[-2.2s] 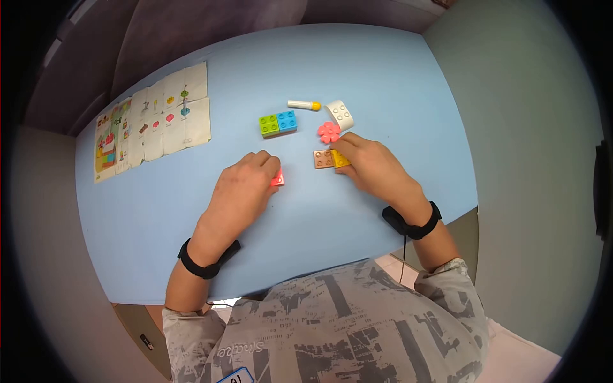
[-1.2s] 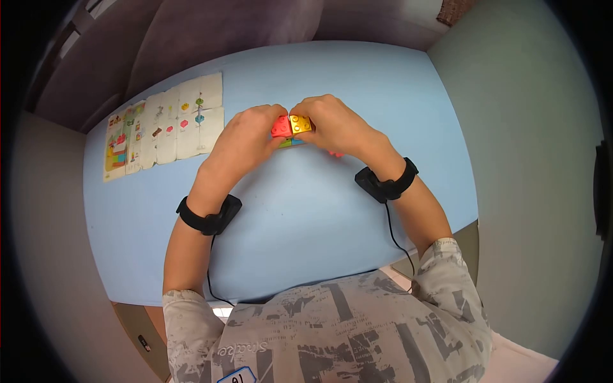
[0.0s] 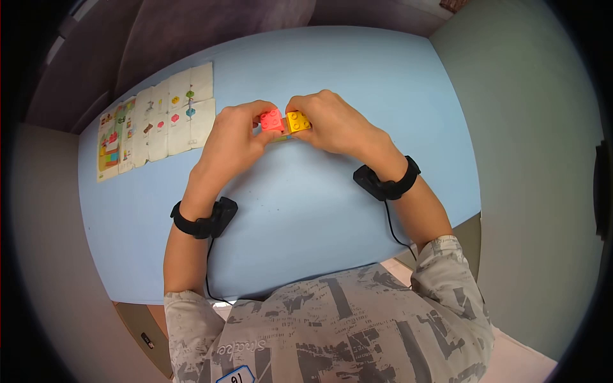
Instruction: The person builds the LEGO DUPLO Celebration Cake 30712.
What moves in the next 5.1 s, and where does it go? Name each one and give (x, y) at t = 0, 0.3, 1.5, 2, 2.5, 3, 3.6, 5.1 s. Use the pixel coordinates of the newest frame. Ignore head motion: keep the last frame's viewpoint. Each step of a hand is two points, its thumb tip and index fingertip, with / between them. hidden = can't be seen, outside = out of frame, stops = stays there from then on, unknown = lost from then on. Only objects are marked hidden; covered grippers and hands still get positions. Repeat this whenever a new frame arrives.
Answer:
pink square brick: (271, 121) (278, 118) (252, 123) (248, 121) (258, 122) (245, 119) (242, 119) (281, 149)
yellow square brick: (298, 121) (302, 119) (357, 114) (296, 127) (294, 127) (287, 90) hidden (282, 124)
white curved brick: hidden hidden (345, 111) (281, 124) (281, 125) (277, 139) stops
pink flower piece: (335, 139) (335, 139) (335, 139) hidden hidden hidden hidden (285, 140)
left hand: (277, 133)/(272, 113) (282, 129)/(278, 109) (258, 133)/(253, 111) (254, 130)/(248, 108) (262, 132)/(259, 108) (251, 130)/(245, 105) (249, 130)/(243, 105) (290, 156)/(283, 123)
right hand: (293, 133)/(295, 118) (296, 133)/(297, 117) (350, 122)/(365, 118) (298, 130)/(304, 122) (291, 133)/(292, 115) (279, 109)/(268, 66) (293, 140)/(278, 124) (296, 155)/(290, 122)

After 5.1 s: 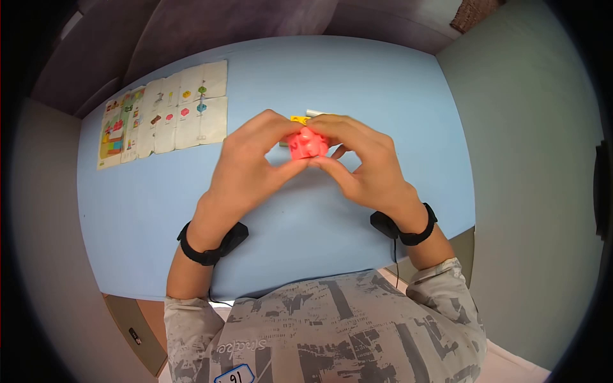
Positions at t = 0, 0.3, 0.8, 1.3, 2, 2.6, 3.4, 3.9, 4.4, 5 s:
pink square brick: (298, 151) (344, 138) (337, 146) stops
pink flower piece: (308, 143) (347, 129) (337, 139) stops
white toy candle with yellow flame: (316, 113) (316, 113) (321, 115) (311, 117) (304, 118) stops
left hand: (304, 159)/(301, 127) (305, 154)/(301, 106) (291, 142)/(291, 115) (288, 142)/(291, 115) (290, 143)/(286, 115) (297, 147)/(289, 117) (234, 155)/(223, 116) (126, 296)/(137, 294) (196, 291)/(197, 290) (241, 285)/(237, 283)
right hand: (312, 158)/(310, 126) (343, 143)/(344, 114) (329, 124)/(330, 112) (318, 114)/(325, 112) (296, 137)/(300, 112) (312, 152)/(305, 120) (351, 137)/(358, 107) (439, 163)/(433, 172) (454, 183)/(438, 198) (457, 206)/(443, 220)

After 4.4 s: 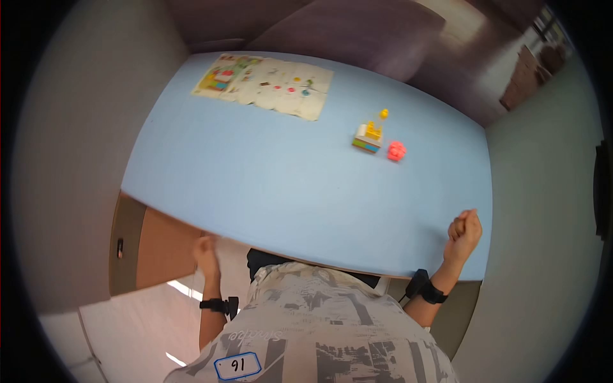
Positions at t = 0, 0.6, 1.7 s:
left hand: (210, 239)/(212, 239) (256, 253)/(253, 251) (248, 255)/(253, 252)
right hand: (474, 208)/(460, 219) (474, 222)/(460, 234) (452, 228)/(441, 241)

